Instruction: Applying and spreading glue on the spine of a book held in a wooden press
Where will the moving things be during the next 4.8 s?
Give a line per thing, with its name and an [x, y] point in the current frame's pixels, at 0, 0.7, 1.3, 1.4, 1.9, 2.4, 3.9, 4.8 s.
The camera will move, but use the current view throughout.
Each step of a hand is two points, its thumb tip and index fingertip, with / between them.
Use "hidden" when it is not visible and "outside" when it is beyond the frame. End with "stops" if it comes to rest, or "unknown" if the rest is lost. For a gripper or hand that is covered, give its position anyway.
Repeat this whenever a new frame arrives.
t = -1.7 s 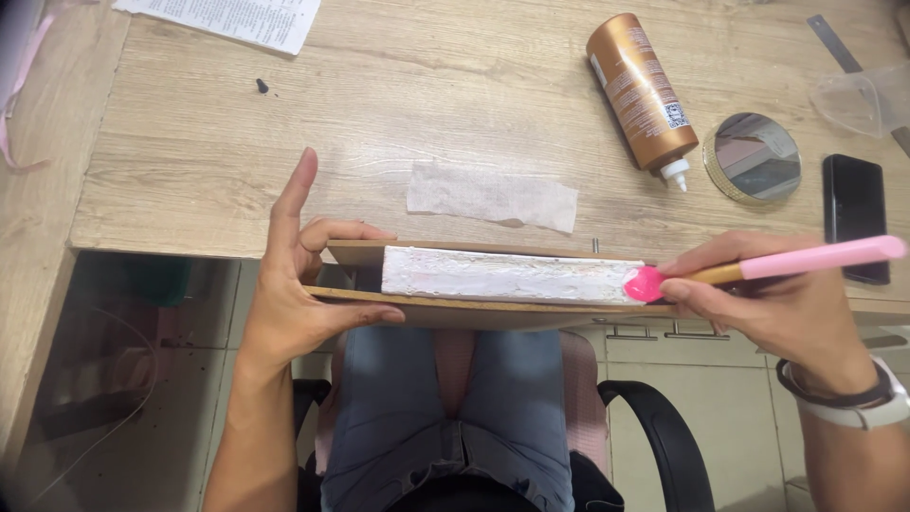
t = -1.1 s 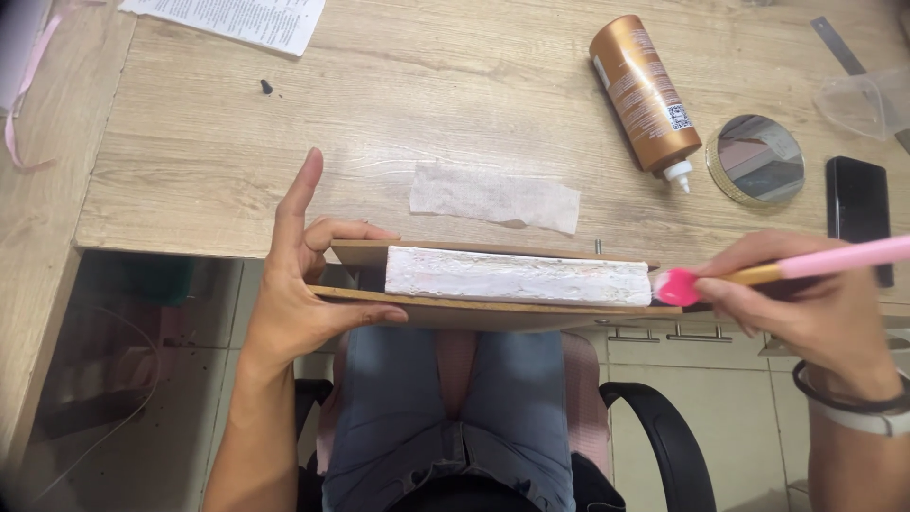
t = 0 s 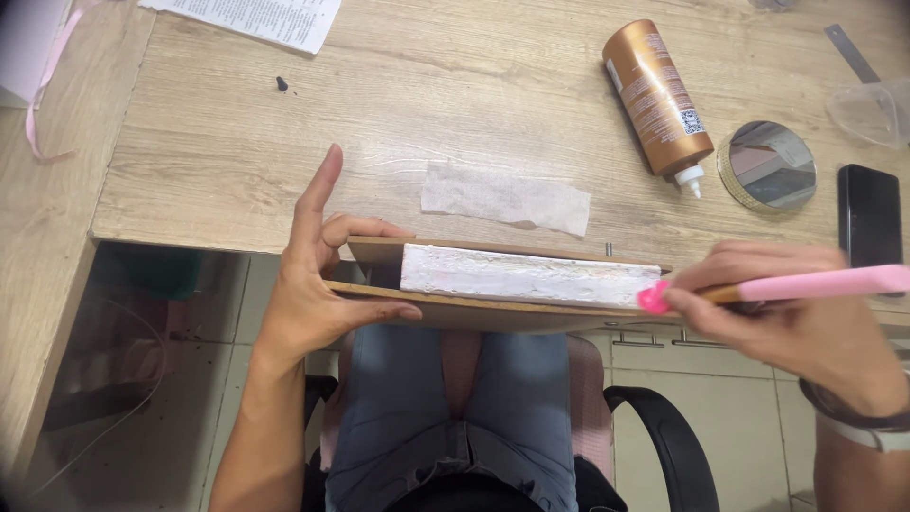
pink silicone glue brush: [771, 289] [750, 331] [762, 350] [779, 335] [761, 310] [781, 288] [694, 272] [686, 264]
right hand: [660, 308]/[655, 298] [663, 297]/[663, 296] [664, 315]/[666, 313] [676, 303]/[677, 304] [661, 307]/[658, 300] [681, 303]/[678, 290] [613, 321]/[603, 307] [607, 314]/[601, 307]

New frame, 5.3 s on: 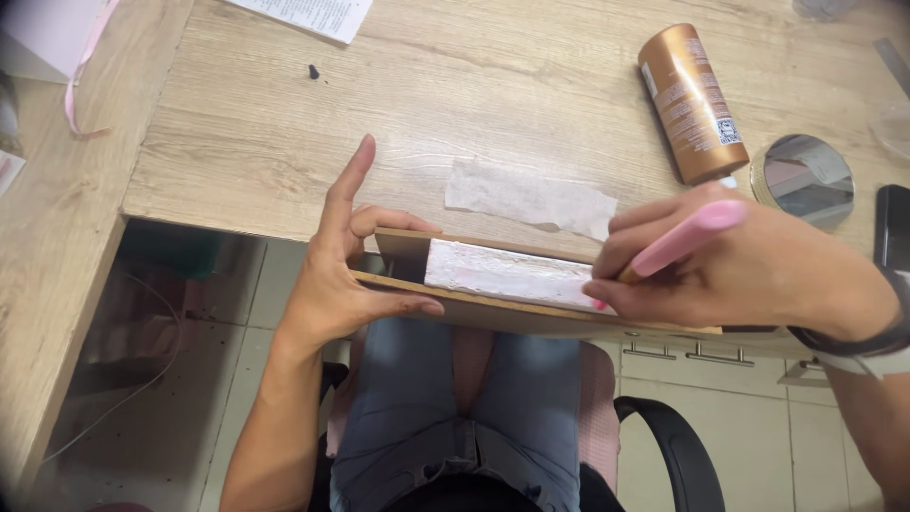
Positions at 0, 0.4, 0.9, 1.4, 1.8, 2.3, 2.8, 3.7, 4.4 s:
pink silicone glue brush: [665, 252] [643, 256] [659, 240] [729, 232] [849, 217] [584, 122] [388, 163] [396, 164] [398, 174]
copper-colored glue bottle: [692, 108] [692, 108] [692, 108] [692, 108] [692, 108] [692, 108] [771, 53] [838, 134] [698, 151]
left hand: [440, 315]/[361, 144] [443, 316]/[364, 145] [442, 315]/[363, 146] [443, 313]/[365, 146] [426, 319]/[376, 139] [583, 85]/[586, 81] [348, 175]/[349, 155] [372, 188]/[369, 167] [367, 182]/[370, 159]
right hand: [582, 307]/[599, 305] [563, 309]/[574, 306] [561, 300]/[570, 297] [630, 286]/[614, 277] [728, 254]/[712, 253] [622, 165]/[645, 132] [739, 55]/outside [748, 128]/[730, 103] [612, 152]/[689, 106]

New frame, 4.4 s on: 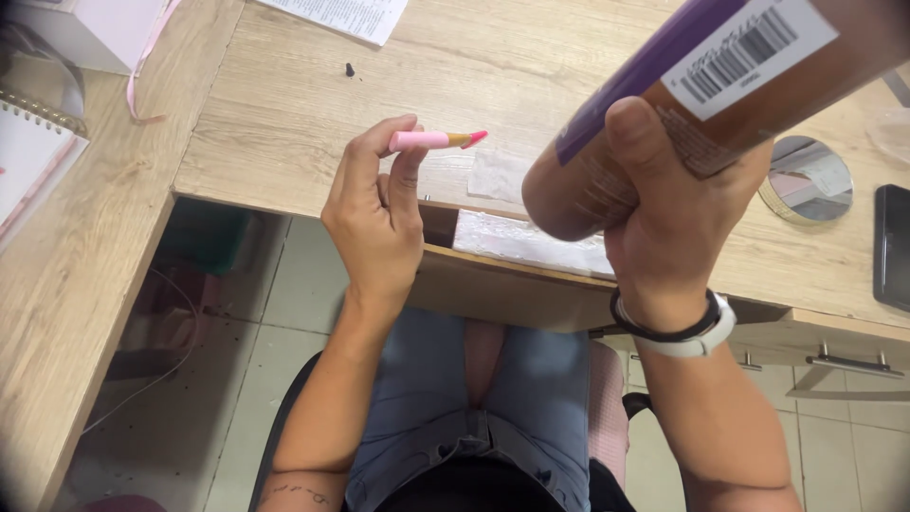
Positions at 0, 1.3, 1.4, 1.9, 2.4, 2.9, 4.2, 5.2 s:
pink silicone glue brush: [435, 139] [435, 140] [436, 142] [437, 141] [436, 140] [436, 140] [443, 139] [725, 190]
copper-colored glue bottle: [697, 107] [718, 135] [723, 136] [751, 145] [769, 161] [793, 184] [748, 132] [725, 136]
left hand: [408, 145]/[411, 126] [409, 148]/[410, 127] [410, 149]/[411, 127] [412, 151]/[413, 129] [412, 150]/[410, 129] [414, 148]/[412, 128] [426, 153]/[421, 127] [685, 225]/[658, 166]
right hand: [625, 103]/[689, 66] [683, 120]/[722, 131] [688, 121]/[726, 135] [732, 124]/[753, 137] [788, 138]/[803, 137] [844, 149]/[826, 163] [711, 114]/[770, 75] [641, 188]/[642, 175]

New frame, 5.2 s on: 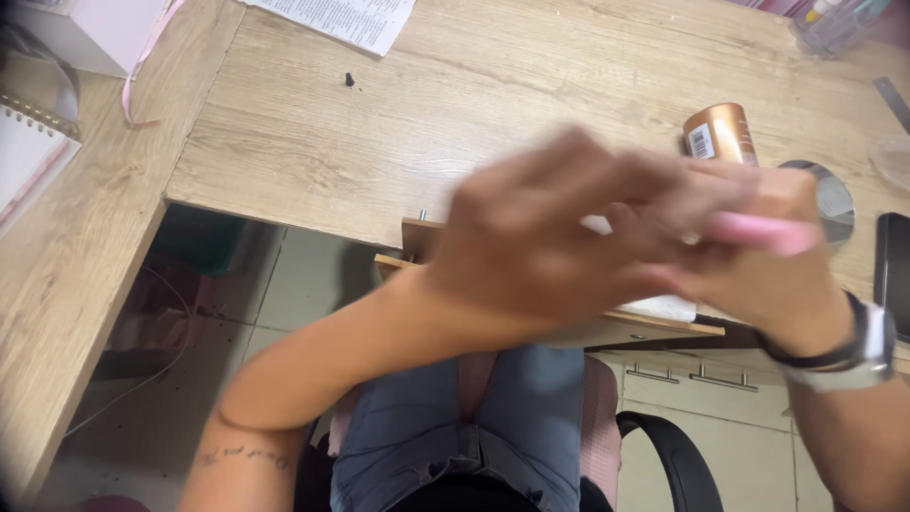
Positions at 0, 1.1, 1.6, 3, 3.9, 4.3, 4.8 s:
pink silicone glue brush: [725, 228] [592, 220] [614, 200] [597, 188] [616, 235] [593, 234] [539, 225]
left hand: [681, 271]/[655, 204] [465, 297]/[424, 153] [467, 296]/[423, 153] stops
right hand: [639, 215]/[640, 201] [540, 269]/[539, 264] [542, 257]/[533, 256] [511, 243]/[504, 234] [571, 289]/[587, 296] [546, 281]/[565, 290] [486, 276]/[502, 282]

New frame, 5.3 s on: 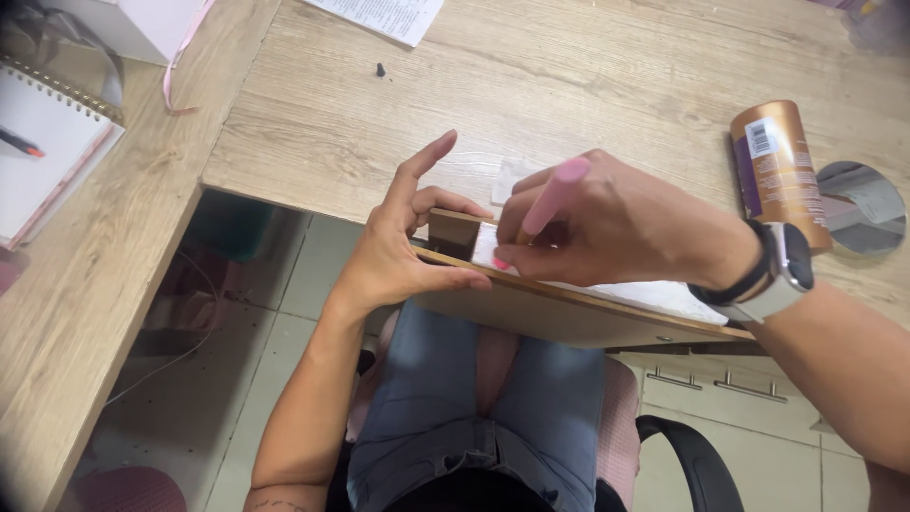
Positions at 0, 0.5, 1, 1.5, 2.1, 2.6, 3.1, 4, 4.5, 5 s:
pink silicone glue brush: [542, 212] [545, 196] [553, 190] [632, 220] [746, 239] [824, 233] [761, 299] [812, 245] [786, 241] [851, 262]
right hand: [495, 257]/[511, 262] [487, 248]/[512, 259] [491, 232]/[501, 240] [595, 271]/[616, 279] [693, 289]/[692, 291] [710, 273]/[697, 265] [680, 293]/[670, 285] [709, 271]/[688, 266] [708, 279]/[697, 261] [757, 287]/[732, 279]

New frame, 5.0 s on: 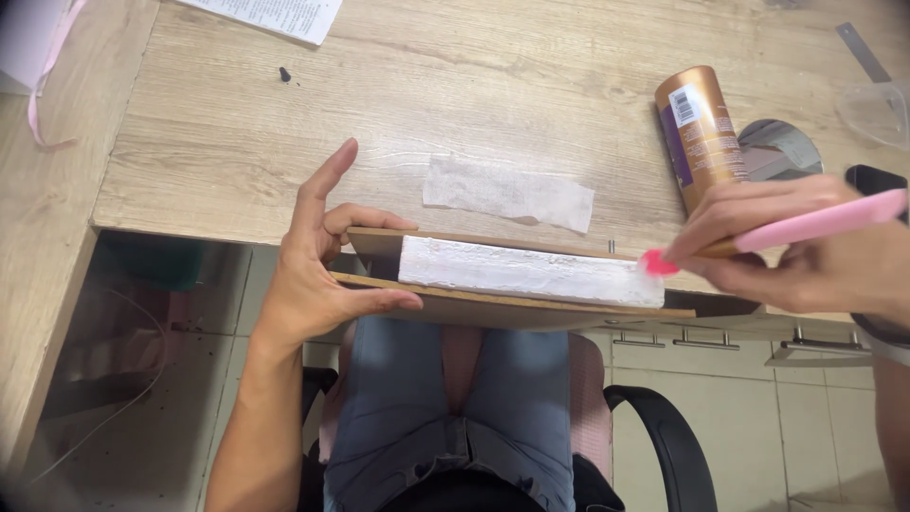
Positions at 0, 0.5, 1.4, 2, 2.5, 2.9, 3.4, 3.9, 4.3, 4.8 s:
pink silicone glue brush: [772, 235] [777, 223] [793, 262] [801, 260] [799, 240] [676, 170] [660, 185] [660, 181] [667, 183] [586, 187]
right hand: [688, 267]/[664, 263] [687, 268]/[671, 252] [678, 296]/[676, 283] [706, 276]/[709, 272] [711, 262]/[707, 245] [629, 237]/[613, 236] [599, 243]/[580, 231] [607, 242]/[589, 233] [606, 242]/[586, 227] [541, 246]/[525, 238]

